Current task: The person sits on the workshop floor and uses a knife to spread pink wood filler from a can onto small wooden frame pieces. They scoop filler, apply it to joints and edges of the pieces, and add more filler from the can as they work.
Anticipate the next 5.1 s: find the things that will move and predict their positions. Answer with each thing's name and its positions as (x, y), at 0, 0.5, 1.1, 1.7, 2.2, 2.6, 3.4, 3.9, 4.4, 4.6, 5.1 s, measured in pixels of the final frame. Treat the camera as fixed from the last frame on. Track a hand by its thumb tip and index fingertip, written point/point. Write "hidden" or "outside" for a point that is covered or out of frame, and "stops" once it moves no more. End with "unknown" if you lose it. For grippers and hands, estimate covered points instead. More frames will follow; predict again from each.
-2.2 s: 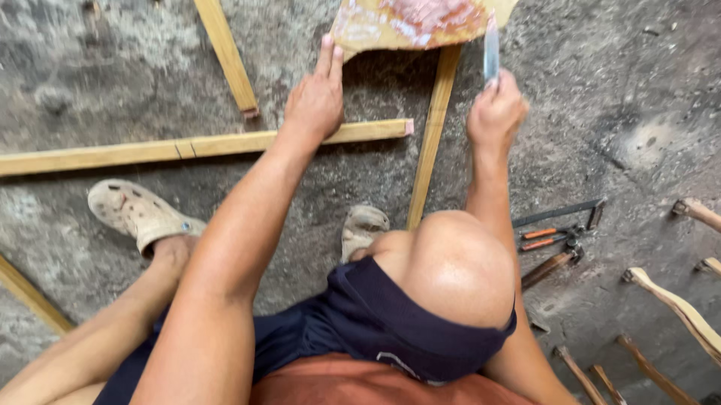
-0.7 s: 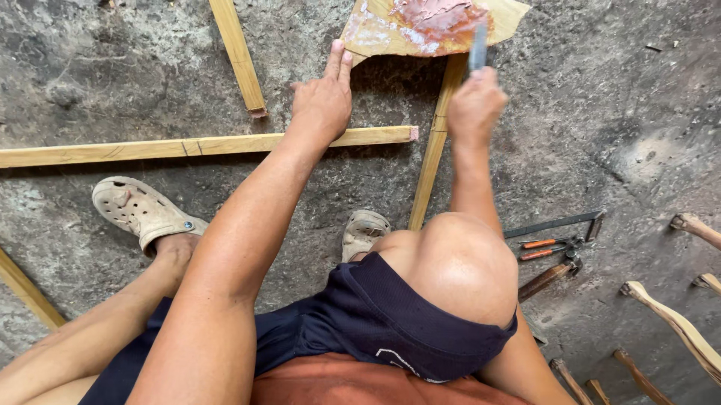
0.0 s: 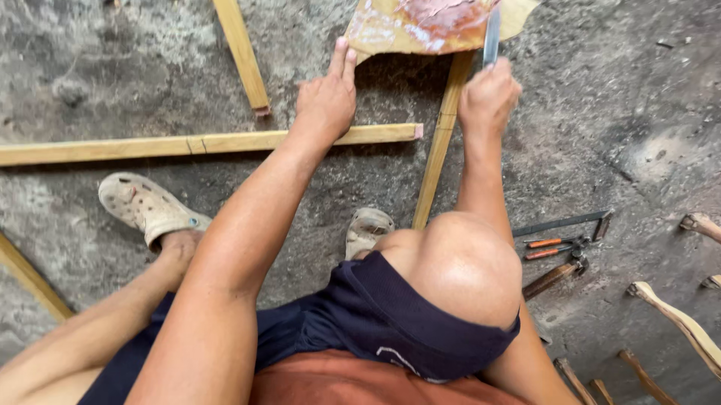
knife: (490, 54) (447, 57) (429, 42) (419, 51) (458, 66) (483, 76) (422, 91) (395, 79) (402, 49) (410, 72) (426, 85)
wooden offcut board with pink filler: (433, 23) (433, 23) (433, 23) (433, 23) (433, 23) (433, 23) (352, 43) (352, 40) (350, 34) stops
left hand: (337, 86)/(348, 44) (341, 83)/(350, 44) (344, 80)/(350, 43) (343, 76)/(349, 36) (336, 86)/(347, 46) (335, 92)/(347, 45) (292, 87)/(256, 87) (299, 78)/(262, 86) (299, 82)/(261, 87) (299, 81)/(263, 86) (301, 85)/(265, 95)
right hand: (487, 64)/(477, 73) (459, 72)/(456, 80) (438, 62)/(436, 68) (427, 63)/(428, 73) (466, 95)/(473, 61) (488, 112)/(478, 79) (426, 114)/(434, 87) (394, 101)/(401, 74) (408, 78)/(404, 48) (416, 101)/(417, 74) (424, 106)/(432, 72)

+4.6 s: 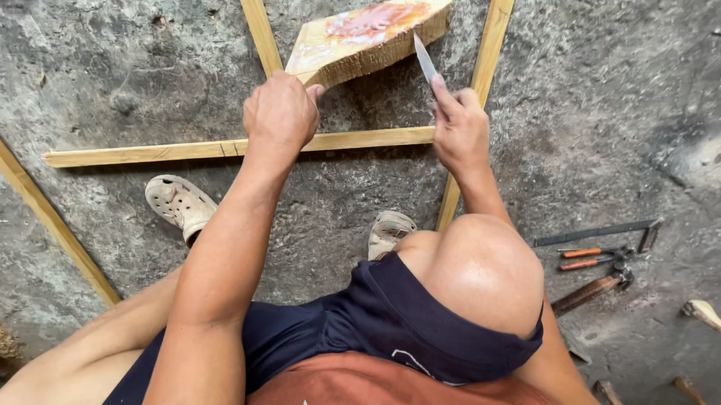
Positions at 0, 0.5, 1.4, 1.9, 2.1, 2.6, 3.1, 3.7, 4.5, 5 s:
knife: (430, 75) (446, 87) (399, 60) (407, 64) (409, 73) (390, 70) (429, 85) (427, 89) (461, 107) (528, 98)
wooden offcut board with pink filler: (365, 36) (365, 38) (366, 34) (360, 41) (361, 41) (365, 42) (364, 44) (363, 56) (377, 45) (466, 45)
left hand: (321, 88)/(288, 93) (323, 91)/(289, 102) (320, 85)/(291, 94) (322, 88)/(295, 99) (322, 90)/(292, 98) (322, 89)/(291, 96) (323, 100)/(284, 97) (332, 120)/(285, 99) (337, 120)/(314, 102) (396, 98)/(381, 58)
right hand: (436, 104)/(437, 77) (445, 108)/(453, 75) (408, 76)/(412, 54) (415, 90)/(410, 75) (416, 89)/(411, 98) (401, 105)/(391, 69) (449, 106)/(440, 78) (443, 98)/(437, 84) (469, 123)/(468, 100) (532, 118)/(543, 93)

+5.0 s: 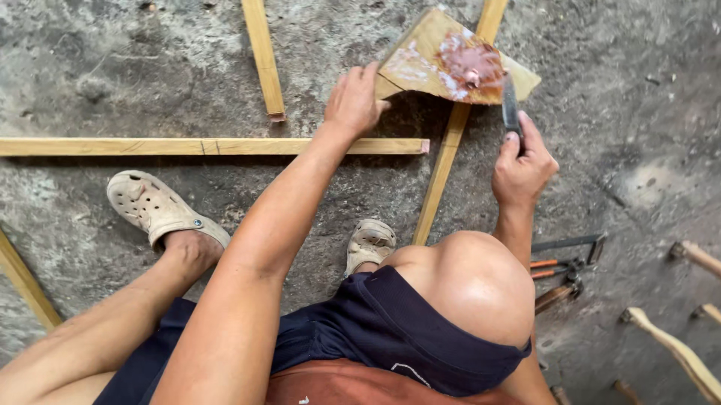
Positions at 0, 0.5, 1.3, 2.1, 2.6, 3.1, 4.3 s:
knife: (510, 116) (465, 117) (482, 106) (465, 122) (497, 115) (410, 50) (410, 114)
left hand: (387, 108)/(375, 69) (363, 110)/(357, 99) (362, 109)/(356, 101) (363, 100)/(367, 99) unknown
right hand: (514, 134)/(524, 113) (469, 148)/(480, 123) (477, 131)/(486, 105) (469, 153)/(479, 129) (498, 149)/(497, 126) (429, 85)/(422, 65) (429, 143)/(424, 129)

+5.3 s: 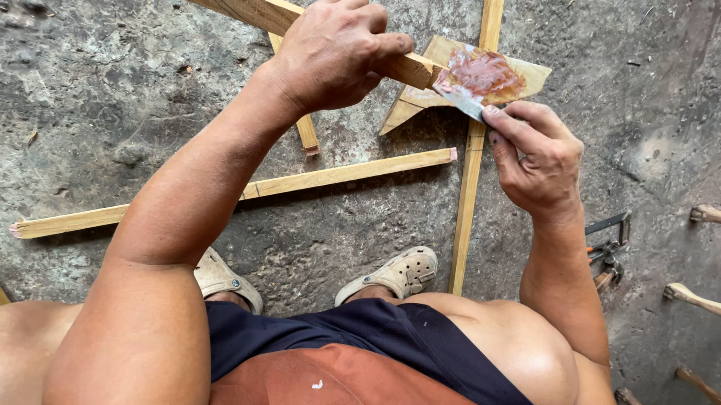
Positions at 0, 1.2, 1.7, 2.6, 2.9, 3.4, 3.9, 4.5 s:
knife: (473, 108) (477, 107) (463, 106) (475, 101) (474, 97) (489, 83) (465, 83) (462, 82)
short wooden piece with angled end: (297, 23) (308, 35) (296, 34) (292, 37) (291, 34) (294, 59) (325, 77) (322, 78)
left hand: (384, 71)/(406, 51) (387, 76)/(402, 63) (385, 70)/(398, 61) (387, 75)/(403, 58) (379, 73)/(401, 55) (384, 28)/outside (401, 59)/(412, 7) (402, 59)/(417, 9)
right hand: (498, 131)/(495, 117) (498, 128)/(497, 113) (481, 129)/(476, 117) (502, 128)/(498, 109) (499, 123)/(491, 106) (505, 112)/(499, 86) (475, 118)/(474, 88) (466, 120)/(468, 84)

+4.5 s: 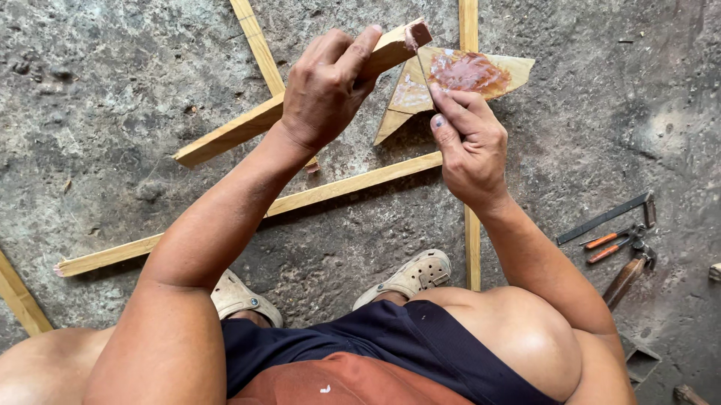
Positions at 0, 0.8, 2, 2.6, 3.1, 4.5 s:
knife: (428, 84) (447, 80) (423, 86) (434, 91) (431, 104) (429, 110)
short wooden piece with angled end: (302, 99) (267, 95) (310, 112) (274, 120) (256, 121) (237, 120)
left hand: (374, 72)/(377, 25) (365, 60)/(364, 22) (367, 61)/(363, 88) (359, 76)/(345, 105) (359, 86)/(343, 111) (360, 102)/(346, 118)
right hand: (439, 119)/(434, 86) (467, 110)/(455, 86) (445, 117)/(439, 93) (459, 116)/(451, 92) (464, 117)/(456, 104) (461, 118)/(448, 109)

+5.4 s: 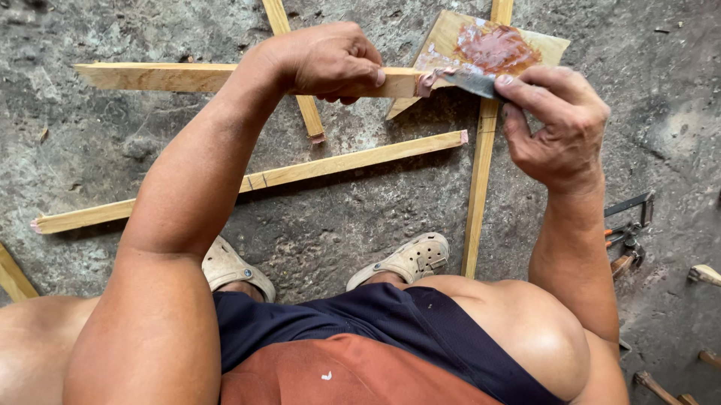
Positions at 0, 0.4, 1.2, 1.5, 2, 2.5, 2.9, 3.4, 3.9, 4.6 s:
knife: (481, 85) (542, 93) (540, 111) (575, 99) (616, 159) hidden hidden hidden hidden hidden
short wooden piece with angled end: (255, 80) (265, 77) (258, 27) (250, 43) (250, 43) hidden hidden hidden hidden hidden
left hand: (384, 74)/(369, 94) (366, 38)/(359, 49) (358, 16)/outside (434, 114)/(402, 38) (447, 104)/(397, 71) unknown
right hand: (507, 99)/(499, 82) (553, 100)/(538, 88) (542, 124)/(541, 111) (569, 106)/(575, 90) (609, 164)/(611, 143) unknown

